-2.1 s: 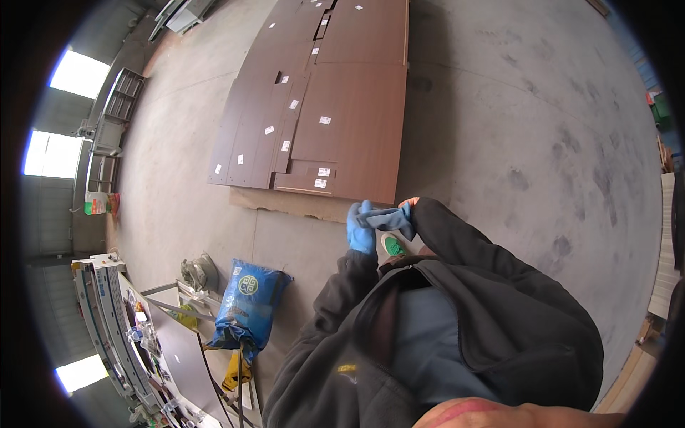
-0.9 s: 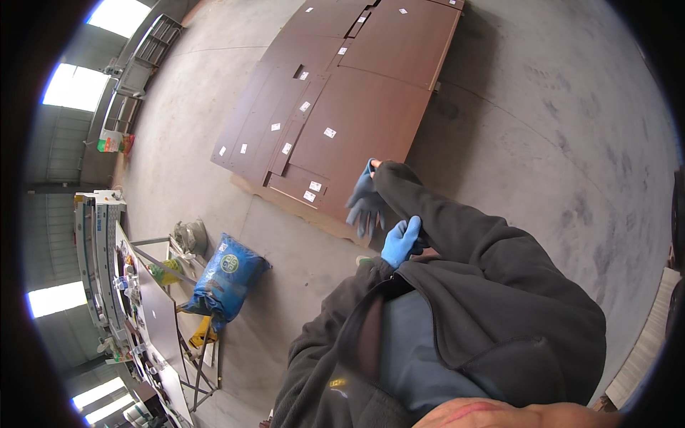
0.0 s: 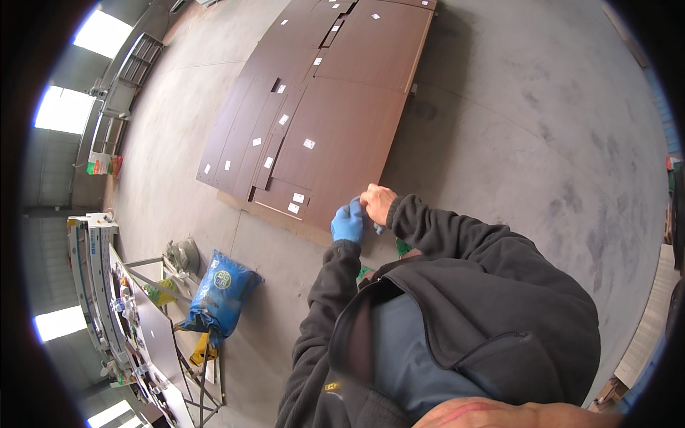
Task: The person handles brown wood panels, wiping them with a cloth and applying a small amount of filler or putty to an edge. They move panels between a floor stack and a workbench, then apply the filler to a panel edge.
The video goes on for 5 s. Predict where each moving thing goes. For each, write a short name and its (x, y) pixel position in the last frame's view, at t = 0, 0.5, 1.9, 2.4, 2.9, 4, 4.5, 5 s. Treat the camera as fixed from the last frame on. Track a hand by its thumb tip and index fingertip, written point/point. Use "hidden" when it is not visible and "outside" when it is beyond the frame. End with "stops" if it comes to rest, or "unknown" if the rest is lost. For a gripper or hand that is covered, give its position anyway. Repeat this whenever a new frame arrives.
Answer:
left hand: (357, 199)/(358, 212) (381, 218)/(376, 228) (386, 231)/(384, 234) (335, 241)/(357, 236) (276, 341)/(294, 337) (242, 400)/(246, 399) (195, 393)/(203, 386) (198, 384)/(200, 384)
right hand: (366, 206)/(361, 201) (369, 201)/(369, 200) (343, 154)/(347, 150) (315, 222)/(306, 230) (252, 331)/(259, 336) (195, 354)/(198, 352) (174, 362)/(176, 359) (148, 333)/(145, 328)

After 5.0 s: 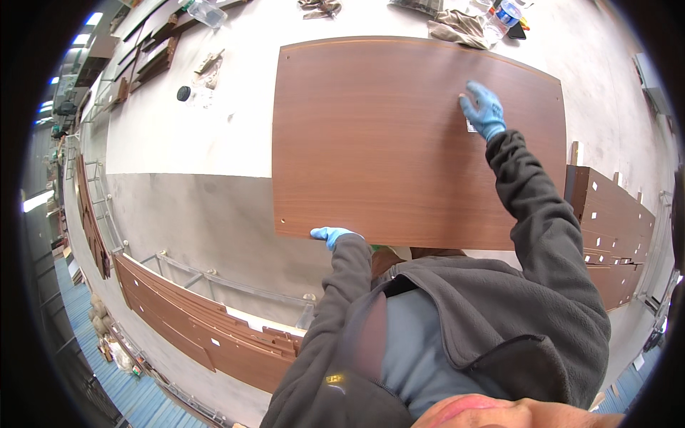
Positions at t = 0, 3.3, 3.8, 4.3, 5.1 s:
large brown wood panel with groove and white label: (417, 141) hidden (347, 95) (347, 156) (419, 388)
left hand: (353, 241)/(340, 231) (196, 228)/(196, 223) (237, 187)/(231, 191) (167, 341)/(185, 294) (265, 391)/(268, 368)

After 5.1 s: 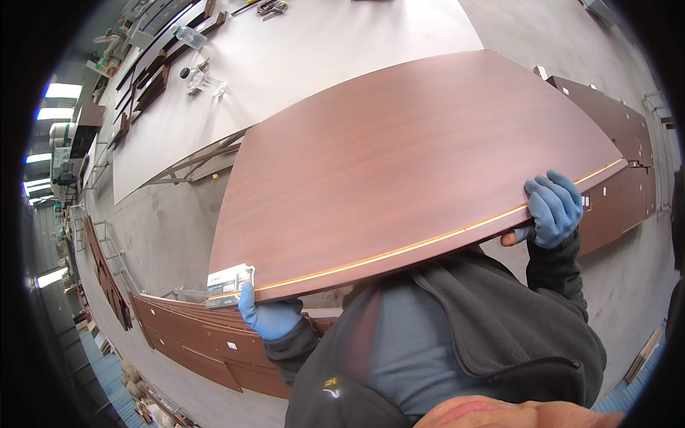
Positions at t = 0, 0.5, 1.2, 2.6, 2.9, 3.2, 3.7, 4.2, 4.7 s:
large brown wood panel with groove and white label: (412, 166) (395, 177) (378, 170) (297, 58) (311, 34) (312, 23) (356, 13) (568, 162) (548, 343)
left hand: (241, 286)/(250, 262) (255, 286)/(259, 269) (184, 325)/(173, 315) (253, 161)/(273, 155) (251, 138)/(267, 121) (249, 136)/(261, 124) (239, 98)/(252, 96) (399, 94)/(419, 102) (527, 274)/(511, 289)
right hand: (508, 225)/(537, 196) (500, 245)/(531, 200) (509, 231)/(540, 182) outside outside outside unknown

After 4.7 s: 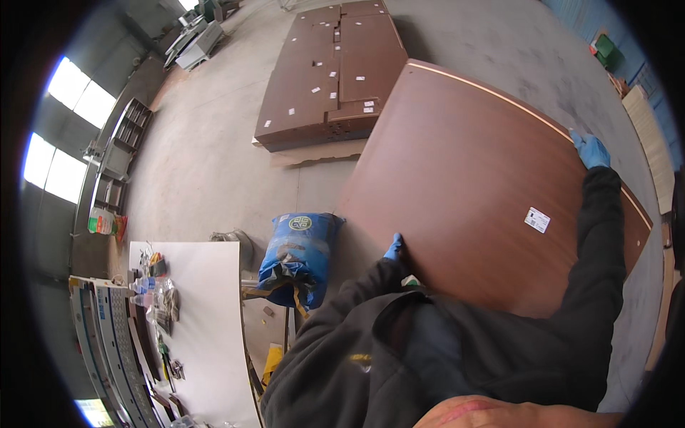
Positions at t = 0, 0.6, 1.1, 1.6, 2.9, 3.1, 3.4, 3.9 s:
large brown wood panel with groove and white label: (482, 193) (530, 138) (530, 83) (485, 33) (393, 5) (387, 11) (380, 24) (374, 35)
left hand: (399, 231)/(421, 241) (475, 138)/(483, 153) (489, 90)/(495, 97) (456, 51)/(465, 65) (409, 23)/(414, 27) (409, 27)/(412, 29) (409, 33)/(410, 33) (406, 41)/(406, 43)
right hand: (572, 129)/(584, 145) (611, 131)/(620, 148) (590, 73)/(599, 84) (515, 7)/(523, 11) outside outside (352, 12)/(353, 11) (348, 25)/(348, 24)

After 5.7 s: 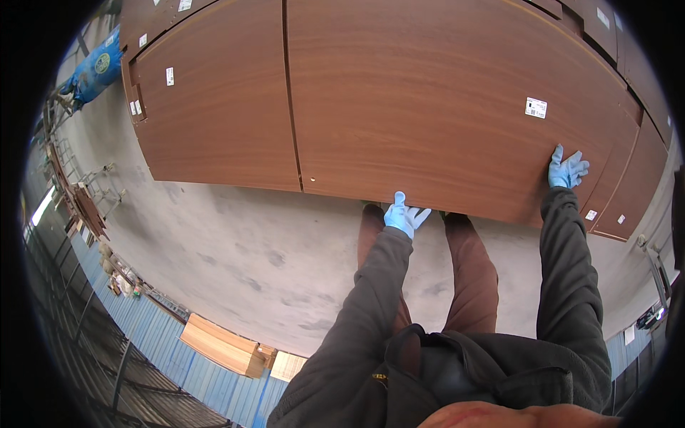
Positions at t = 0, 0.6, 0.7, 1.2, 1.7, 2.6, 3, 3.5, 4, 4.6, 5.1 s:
large brown wood panel with groove and white label: (449, 98) (449, 99) (449, 98) (450, 101) (450, 101) (449, 101) (451, 102) (439, 102) (453, 101) (508, 124) (512, 128)
left hand: (399, 189)/(407, 188) (398, 189)/(408, 188) (397, 190)/(408, 188) (398, 191)/(408, 189) (399, 191)/(409, 190) (398, 192)/(410, 191) (399, 184)/(401, 197) (338, 191)/(328, 153) (430, 217)/(443, 181) (434, 201)/(460, 177) (436, 200)/(458, 177)

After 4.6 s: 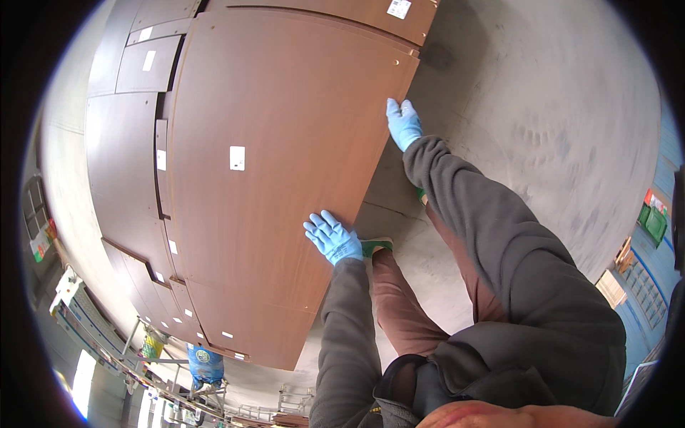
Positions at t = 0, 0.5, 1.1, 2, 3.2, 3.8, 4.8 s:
large brown wood panel with groove and white label: (273, 160) (271, 163) (270, 162) (264, 149) (269, 142) (274, 139) (262, 197)
left hand: (351, 230)/(322, 212) (349, 230)/(323, 213) (350, 231)/(322, 215) (361, 191)/(327, 173) (394, 116)/(370, 83) (391, 117)/(368, 84) (400, 327)/(379, 322)
right hand: (389, 99)/(395, 106) (386, 101)/(399, 100) (399, 66)/(412, 46) (380, 96)/(395, 90) unknown

